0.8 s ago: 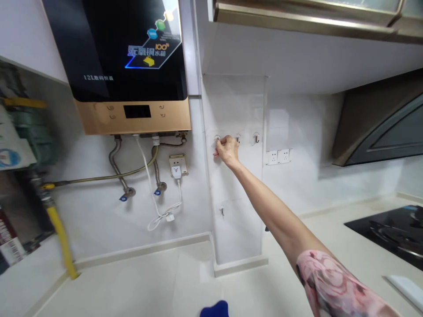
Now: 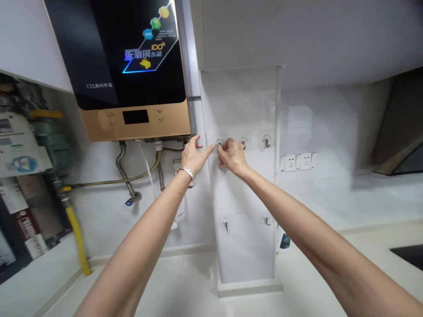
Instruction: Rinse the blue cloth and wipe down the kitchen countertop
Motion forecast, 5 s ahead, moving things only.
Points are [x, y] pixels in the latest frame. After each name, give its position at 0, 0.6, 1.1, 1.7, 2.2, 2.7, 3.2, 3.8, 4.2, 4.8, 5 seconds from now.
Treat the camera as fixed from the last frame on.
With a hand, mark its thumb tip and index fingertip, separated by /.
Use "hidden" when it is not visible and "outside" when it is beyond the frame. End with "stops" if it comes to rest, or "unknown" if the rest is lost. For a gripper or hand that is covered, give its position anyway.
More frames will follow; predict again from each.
left hand: [212, 146]/[198, 137] [219, 141]/[206, 140] [221, 142]/[206, 140] [221, 143]/[207, 139] [221, 142]/[207, 139] [222, 141]/[206, 138] [221, 140]/[206, 139] [210, 144]/[206, 143] [216, 150]/[219, 147] [214, 150]/[209, 151] [216, 149]/[209, 153]

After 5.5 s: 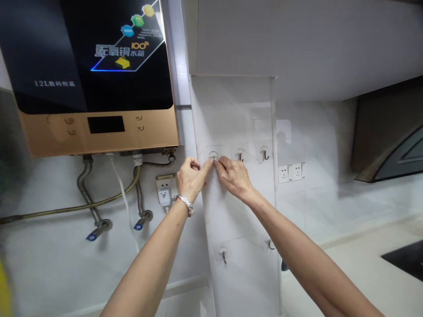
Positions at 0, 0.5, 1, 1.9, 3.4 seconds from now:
right hand: [216, 162]/[216, 171] [218, 162]/[217, 169] [218, 162]/[218, 169] [214, 162]/[214, 170] [219, 176]/[219, 177]

